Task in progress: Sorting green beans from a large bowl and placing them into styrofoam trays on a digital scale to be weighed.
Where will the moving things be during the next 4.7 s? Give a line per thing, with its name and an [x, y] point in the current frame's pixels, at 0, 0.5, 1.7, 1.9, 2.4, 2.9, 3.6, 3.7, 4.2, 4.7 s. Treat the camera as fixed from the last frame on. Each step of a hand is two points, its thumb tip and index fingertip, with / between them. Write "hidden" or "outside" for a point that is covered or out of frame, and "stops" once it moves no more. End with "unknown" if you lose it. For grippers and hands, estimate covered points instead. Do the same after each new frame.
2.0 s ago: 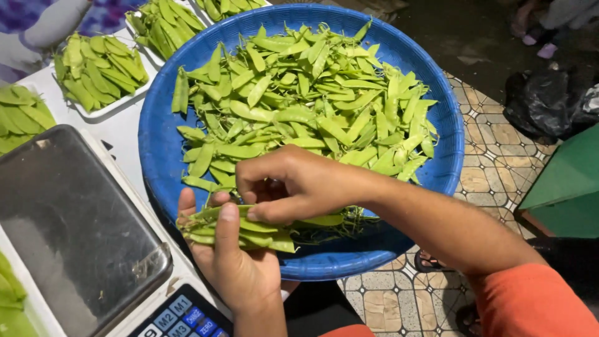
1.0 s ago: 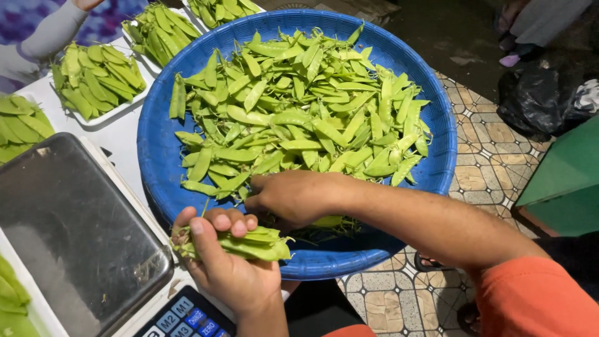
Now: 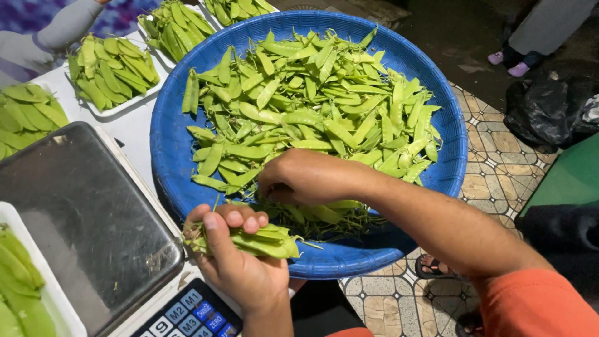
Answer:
bunch of green pea pods: [248, 241] [247, 243] [263, 230] [279, 219] [287, 216] [287, 219] [281, 223] [279, 224] [288, 218] [287, 230]
left hand: [211, 218]/[208, 212] [211, 221]/[209, 216] [263, 194]/[249, 187] [292, 187]/[272, 181] [309, 196]/[290, 186] [301, 199]/[290, 190] [278, 196]/[261, 180] [274, 197]/[258, 180] [278, 191]/[257, 178] [278, 204]/[265, 184]
right hand: [270, 200]/[266, 199] [269, 188]/[265, 185] [286, 174]/[279, 171] [291, 188]/[294, 189] [299, 188]/[306, 192] [306, 194]/[319, 199] [289, 204]/[280, 201] [282, 204]/[274, 203] [266, 192]/[265, 193] [285, 148]/[279, 147]

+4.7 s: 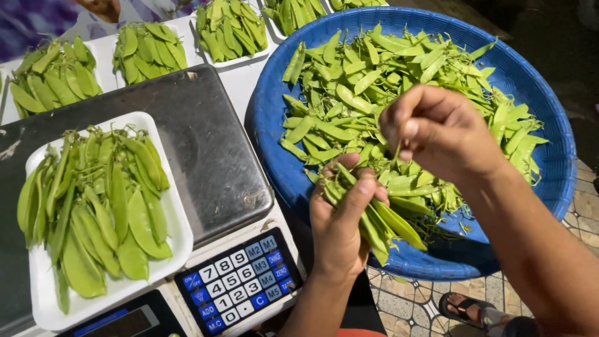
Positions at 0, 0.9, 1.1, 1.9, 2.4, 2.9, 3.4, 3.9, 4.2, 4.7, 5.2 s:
bunch of green pea pods: [370, 211] [314, 243] [323, 229] [354, 216] [346, 215] [346, 211] [360, 223] [347, 234] [353, 275] [280, 324] outside
left hand: [370, 184]/[358, 162] [292, 206]/[287, 185] [325, 200]/[305, 181] [375, 198]/[344, 169] [363, 193]/[341, 174] [359, 187]/[342, 171] [362, 194]/[350, 174] [346, 201]/[331, 184] [341, 203]/[327, 191] [268, 263]/[275, 263] unknown
right hand: [404, 131]/[399, 128] [350, 164]/[350, 163] [361, 141]/[358, 145] [378, 191]/[369, 183] [379, 165]/[362, 165] [357, 180]/[354, 180] [367, 188]/[367, 197] [383, 158]/[363, 143] [342, 264]/[244, 320] [250, 302]/[159, 331] unknown

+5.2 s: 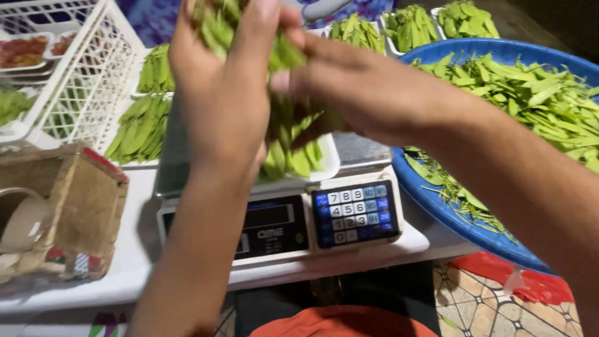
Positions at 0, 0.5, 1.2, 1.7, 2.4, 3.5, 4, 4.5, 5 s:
bunch of green pea pods: [267, 61] [291, 59] [298, 73] [291, 121] [286, 132] stops
single green pea pod: hidden hidden hidden hidden hidden hidden [320, 151] [326, 171] [317, 140]
left hand: outside outside [291, 58]/[273, 73] [272, 115]/[265, 125] [261, 135]/[250, 134] [250, 147]/[244, 157] [258, 153]/[251, 160] [244, 141]/[240, 152] [238, 122]/[235, 121]
right hand: [277, 82]/[251, 51] [270, 24]/[258, 51] [279, 38]/[273, 57] [287, 90]/[290, 117] [311, 112]/[316, 115] [320, 134]/[326, 107] [328, 140]/[321, 119] [334, 146]/[323, 130] [330, 99]/[322, 107]

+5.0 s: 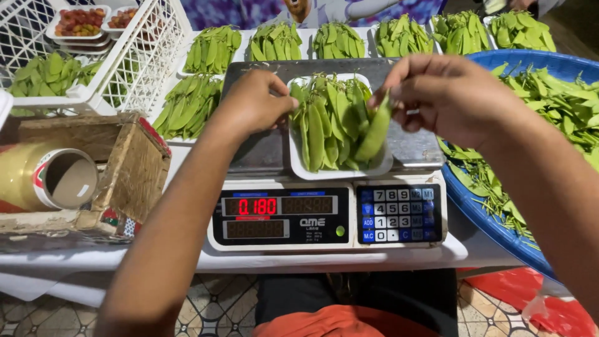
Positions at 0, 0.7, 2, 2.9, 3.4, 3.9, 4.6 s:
left hand: [298, 105]/[293, 104] [296, 107]/[293, 101] [336, 83]/[343, 85] [331, 312]/[291, 319] unknown
right hand: [399, 89]/[393, 97] [356, 98]/[346, 77] [366, 123]/[365, 63] [536, 171]/[517, 165] [469, 146]/[477, 116] [467, 157]/[470, 130] [473, 159]/[473, 136]

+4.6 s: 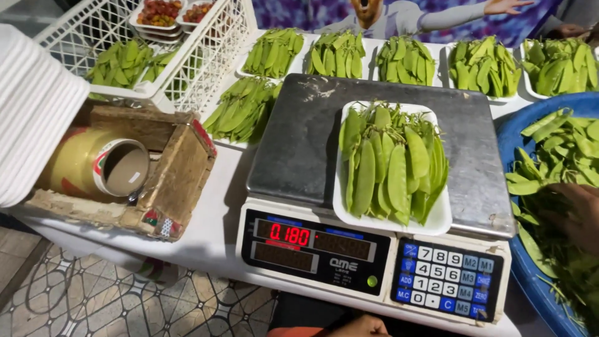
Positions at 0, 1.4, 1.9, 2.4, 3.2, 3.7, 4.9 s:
small bunch of green pea pods: hidden hidden [584, 244] [564, 318] [538, 310] [538, 318] [534, 310]
right hand: [539, 213]/[545, 186] [583, 223]/[568, 194] outside outside outside outside [562, 238]/[539, 212]

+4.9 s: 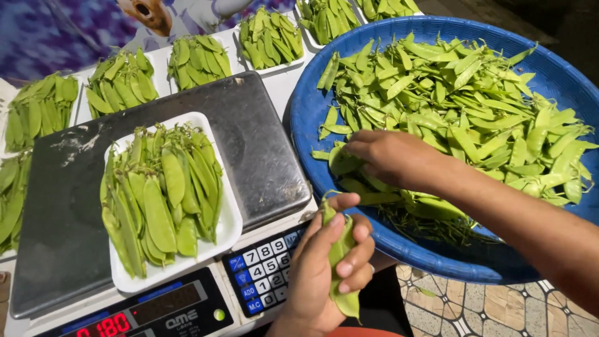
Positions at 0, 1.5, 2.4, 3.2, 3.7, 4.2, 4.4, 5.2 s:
small bunch of green pea pods: [342, 257] [340, 245] [348, 256] [357, 238] [363, 245] [364, 240] [362, 245] [320, 251]
left hand: [339, 216]/[355, 200] [354, 220]/[351, 197] [355, 223]/[361, 209] [345, 198]/[361, 189] [356, 201]/[371, 200] [354, 204]/[360, 190] [351, 206]/[354, 193] [321, 215]/[328, 195]
right hand: [366, 166]/[345, 152] [390, 159]/[370, 142] [408, 154]/[401, 151] [399, 209]/[390, 203] [395, 206]/[384, 196] [394, 192]/[379, 191] [399, 176]/[388, 177] [378, 194]/[361, 183]

